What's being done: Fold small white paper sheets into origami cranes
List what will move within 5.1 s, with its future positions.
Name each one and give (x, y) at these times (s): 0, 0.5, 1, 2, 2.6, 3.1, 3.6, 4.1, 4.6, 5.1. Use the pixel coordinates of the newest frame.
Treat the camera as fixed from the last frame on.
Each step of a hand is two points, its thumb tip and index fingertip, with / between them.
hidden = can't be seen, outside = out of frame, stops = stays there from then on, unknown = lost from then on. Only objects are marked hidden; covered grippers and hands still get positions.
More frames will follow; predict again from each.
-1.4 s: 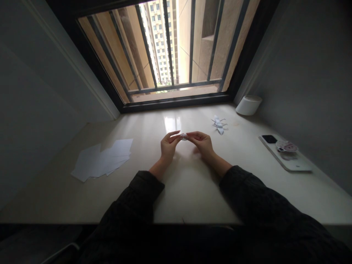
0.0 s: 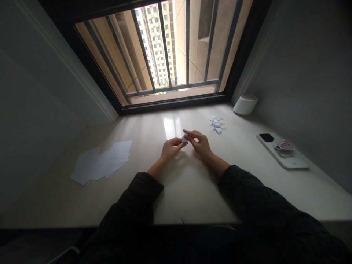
right hand: (187, 136)/(184, 130) (187, 134)/(187, 136) (187, 135)/(186, 136) (186, 137)/(185, 138) stops

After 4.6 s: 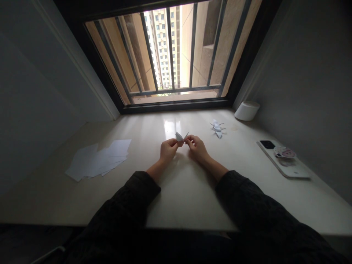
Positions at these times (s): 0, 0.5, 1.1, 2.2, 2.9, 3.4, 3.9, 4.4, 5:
right hand: (185, 139)/(184, 142) (186, 139)/(186, 141) (191, 134)/(190, 141) (189, 136)/(188, 143) (187, 136)/(186, 140) (187, 137)/(187, 138) (187, 137)/(188, 139) (188, 136)/(189, 139) (190, 135)/(188, 136)

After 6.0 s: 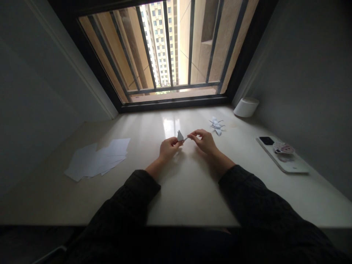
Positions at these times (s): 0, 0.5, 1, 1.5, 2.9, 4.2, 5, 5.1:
left hand: (183, 142)/(182, 144) (184, 142)/(182, 144) (183, 140)/(182, 142) (183, 140)/(182, 138) (175, 134)/(175, 134) (178, 135)/(178, 137) stops
right hand: (188, 135)/(189, 138) (188, 136)/(189, 137) (187, 133)/(186, 131) (186, 135)/(187, 137) (182, 141)/(182, 141) (183, 138)/(184, 137) stops

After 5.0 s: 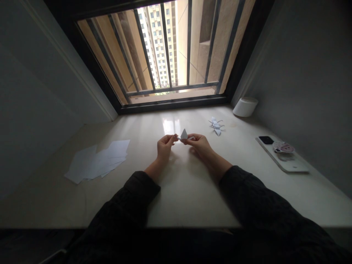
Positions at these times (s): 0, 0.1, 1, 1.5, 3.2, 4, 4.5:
left hand: (177, 135)/(177, 138) (177, 135)/(177, 138) (181, 138)/(181, 137) (180, 139)/(181, 141) (183, 140)/(180, 136) (185, 139)/(181, 133) (179, 135)/(180, 138)
right hand: (183, 141)/(184, 139) (183, 141)/(183, 139) (183, 139)/(184, 135) (187, 134)/(185, 137) (183, 139)/(182, 137) (184, 135)/(183, 134) (185, 134)/(183, 138)

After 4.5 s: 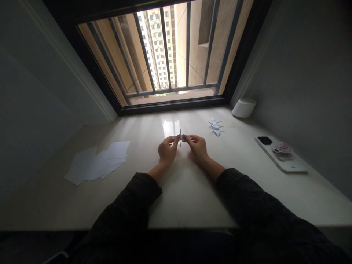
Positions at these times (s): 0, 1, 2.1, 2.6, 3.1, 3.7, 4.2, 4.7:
left hand: (179, 137)/(179, 139) (179, 136)/(181, 145) (175, 134)/(178, 146) (175, 135)/(177, 146) (178, 136)/(178, 146) (178, 135)/(179, 145) (176, 135)/(178, 144) (174, 134)/(176, 143)
right hand: (184, 135)/(182, 139) (185, 135)/(183, 142) (187, 134)/(183, 139) (187, 134)/(183, 139) (183, 135)/(183, 140) (186, 134)/(183, 140) (185, 134)/(182, 140) (188, 136)/(186, 127)

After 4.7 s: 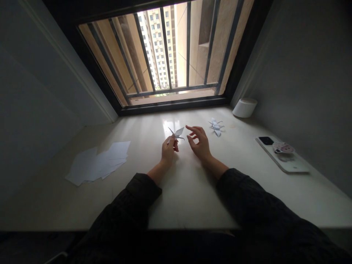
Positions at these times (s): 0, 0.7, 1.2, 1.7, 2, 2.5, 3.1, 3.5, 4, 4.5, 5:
white paper crane: (177, 134) (183, 140) (186, 141) (187, 144) (186, 144) (180, 139) stops
left hand: (174, 135)/(177, 143) (184, 143)/(180, 136) (185, 144)/(184, 139) (186, 144)/(185, 141) (185, 143)/(184, 140) (178, 139)/(177, 136) stops
right hand: (188, 136)/(187, 127) (186, 138)/(183, 134) (187, 139)/(183, 135) (190, 138)/(188, 142) (190, 140)/(189, 144) (185, 137)/(182, 143) (180, 143)/(180, 146) (179, 144)/(180, 148) (179, 147)/(179, 145) (178, 147)/(182, 149) (181, 146)/(180, 145)

